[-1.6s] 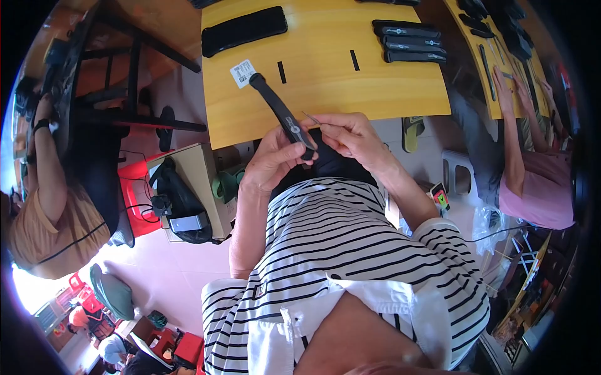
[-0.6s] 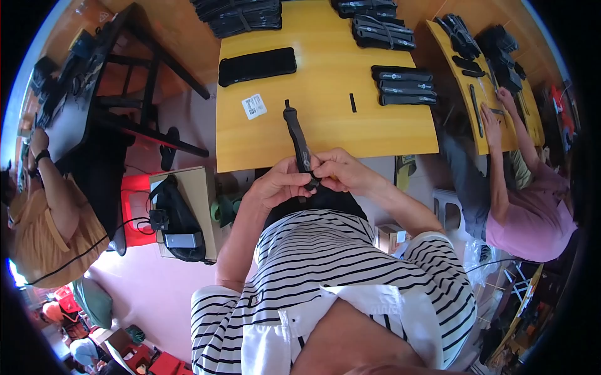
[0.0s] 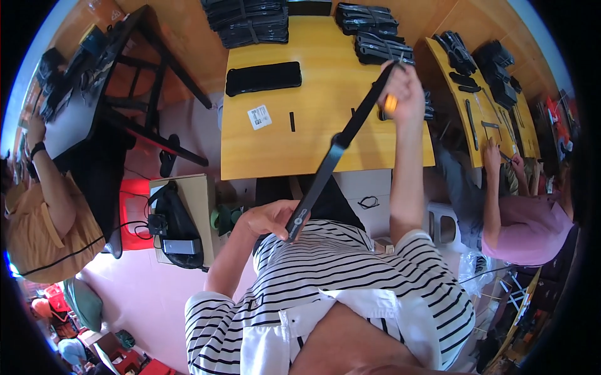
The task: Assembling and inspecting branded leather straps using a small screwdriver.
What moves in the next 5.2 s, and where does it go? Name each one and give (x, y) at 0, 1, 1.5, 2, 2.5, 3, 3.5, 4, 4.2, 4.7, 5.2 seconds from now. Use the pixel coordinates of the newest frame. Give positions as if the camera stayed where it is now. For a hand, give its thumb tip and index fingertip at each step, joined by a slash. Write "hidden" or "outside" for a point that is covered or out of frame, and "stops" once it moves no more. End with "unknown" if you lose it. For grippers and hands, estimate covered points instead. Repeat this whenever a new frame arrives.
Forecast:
stack of dark branded straps: (316, 187) (248, 132) stops
dark branded strap: (366, 105) (355, 97) (301, 150) (307, 152) (319, 116) stops
small orange-handled screwdriver: (391, 99) (396, 117) (363, 161) (366, 160) (367, 108) (367, 110) (367, 110) (366, 109) (366, 109) (362, 107) (361, 106)
left hand: (286, 238)/(306, 217) (252, 166)/(241, 156) (291, 142)/(301, 140) (290, 143)/(298, 143) (284, 113)/(285, 114) (286, 111)/(284, 113) (286, 112)/(284, 113) (286, 112)/(284, 114) (286, 112)/(284, 114) (286, 113)/(283, 114) (281, 114)/(280, 110)
right hand: (400, 62)/(405, 75) (382, 115)/(387, 115) (347, 165)/(348, 160) (352, 162)/(349, 156) (354, 114)/(354, 113) stops

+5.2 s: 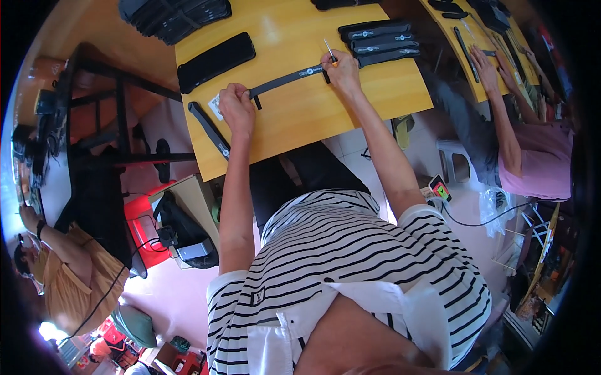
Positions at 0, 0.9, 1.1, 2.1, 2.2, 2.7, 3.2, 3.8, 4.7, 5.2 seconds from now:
stack of dark branded straps: (209, 129) (209, 129) (209, 129) (211, 133) (214, 140) (223, 137) (211, 146) (206, 147) (203, 166) (201, 167)
small orange-handled screwdriver: (332, 57) (305, 90) (311, 87) hidden hidden (290, 165) (279, 152) (275, 155) (280, 155) (282, 155)
left hand: (245, 93)/(243, 89) (281, 112)/(264, 87) unknown
right hand: (327, 63)/(326, 62) (309, 96)/(303, 78) (317, 90)/(313, 74) (294, 149)/(292, 143) (279, 161)/(275, 150) (270, 154)/(266, 149) (287, 158)/(271, 145) (291, 163)/(271, 146) (295, 158)/(278, 143) (286, 159)/(275, 144)

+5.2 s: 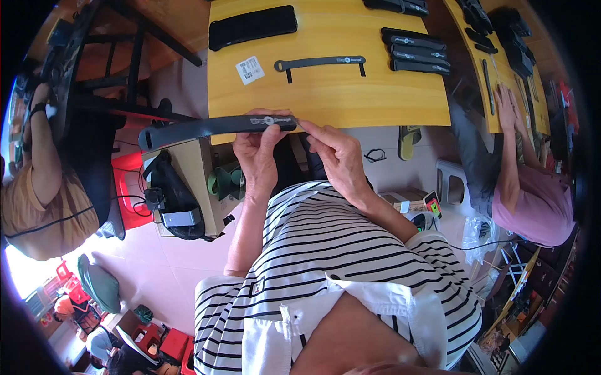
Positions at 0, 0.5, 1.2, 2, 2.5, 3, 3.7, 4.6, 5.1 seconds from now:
stack of dark branded straps: (224, 125) (232, 106) (257, 108) (273, 101) (291, 103) (322, 123) (336, 140) (239, 98) (235, 91)
dark branded strap: hidden hidden hidden hidden hidden hidden (371, 95) (391, 42) (325, 110)
small orange-handled screwdriver: (306, 133) (304, 136) (307, 140) (310, 146) (335, 145) (358, 132) (388, 114) (432, 76) (362, 151)
left hand: (280, 125)/(273, 113) (270, 119)/(273, 109) (271, 125)/(284, 121) (292, 133)/(297, 123) (303, 138)/(305, 129) (322, 167)/(330, 148) (302, 188)/(323, 175) (255, 130)/(249, 128) (292, 98)/(321, 96)
right hand: (310, 139)/(301, 121) (311, 141)/(302, 116) (315, 146)/(296, 129) (318, 149)/(299, 133) (317, 154)/(312, 144) (329, 171)/(332, 179) (402, 65)/(408, 84) (416, 66)/(421, 70) (372, 129)/(364, 119)

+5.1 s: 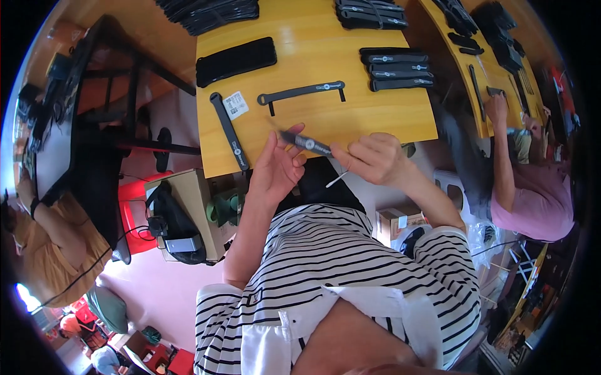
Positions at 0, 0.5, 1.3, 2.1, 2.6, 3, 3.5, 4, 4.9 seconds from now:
dark branded strap: (302, 142) (282, 135) (304, 96) stops
small orange-handled screwdriver: (340, 177) (356, 140) (362, 87) (358, 88) stops
left hand: (273, 132)/(301, 127) (286, 127)/(301, 124) (262, 104)/(264, 102) stops
right hand: (350, 155)/(339, 147) (341, 140)/(336, 135) (346, 90)/(348, 92) stops

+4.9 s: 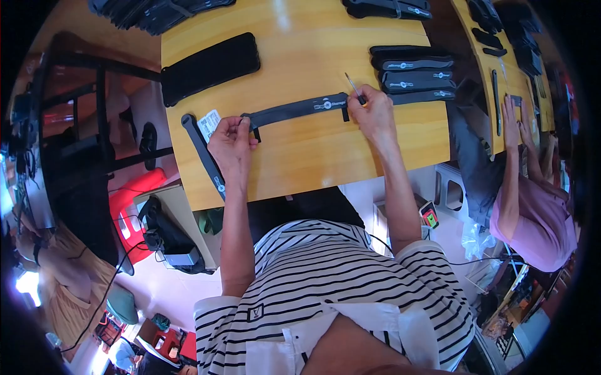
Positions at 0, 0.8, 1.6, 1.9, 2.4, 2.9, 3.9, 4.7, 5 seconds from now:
stack of dark branded straps: (204, 155) (204, 155) (204, 155) (204, 155) (204, 155) (204, 155) (210, 166) (204, 197) (199, 197)
dark branded strap: (294, 110) (294, 108) (297, 108) (295, 102) (293, 104) (291, 107) (287, 121) stops
small orange-handled screwdriver: (360, 97) (355, 92) (343, 83) (347, 82) (361, 77) (310, 52) hidden (299, 229) (284, 227)
left hand: (246, 119)/(245, 121) (243, 115)/(238, 122) (307, 132)/(295, 100) unknown
right hand: (351, 97)/(355, 100) (348, 94)/(353, 96) (327, 96)/(349, 86) (331, 97)/(349, 86) (353, 78)/(355, 75) (323, 68)/(325, 62) (287, 184)/(285, 176) (292, 216)/(273, 199) (290, 229)/(269, 207)

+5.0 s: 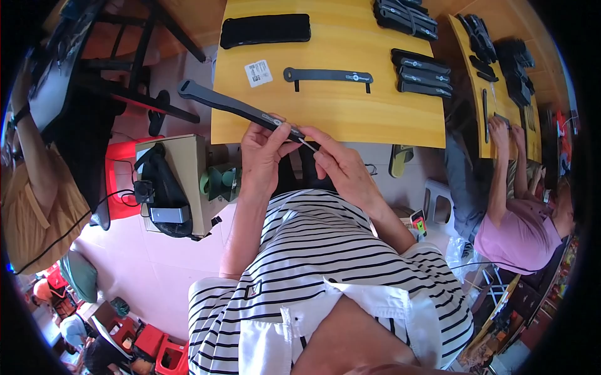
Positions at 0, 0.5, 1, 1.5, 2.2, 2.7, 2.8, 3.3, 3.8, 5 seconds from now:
stack of dark branded straps: (241, 109) (243, 108) (241, 110) (231, 121) (250, 117) (250, 114) (250, 114) (235, 126) (229, 132) (265, 116)
small orange-handled screwdriver: (316, 151) (311, 148) (314, 147) (316, 146) (345, 157) (323, 156) (323, 156) (318, 152) (313, 148) (312, 154)
left hand: (282, 124)/(282, 119) (282, 126)/(280, 120) (283, 127)/(282, 122) (296, 135)/(284, 123) (295, 137)/(293, 129) (289, 132)/(289, 125) (290, 133)/(289, 126) (302, 139)/(289, 125) (293, 138)/(284, 125) (281, 132)/(290, 131)
right hand: (321, 154)/(306, 129) (322, 157)/(305, 132) (320, 157)/(303, 133) (320, 152)/(310, 136) (337, 141)/(322, 120) (328, 160)/(313, 135) (327, 161)/(312, 137) (325, 156)/(310, 133) (314, 155)/(306, 129) (315, 157)/(302, 143)

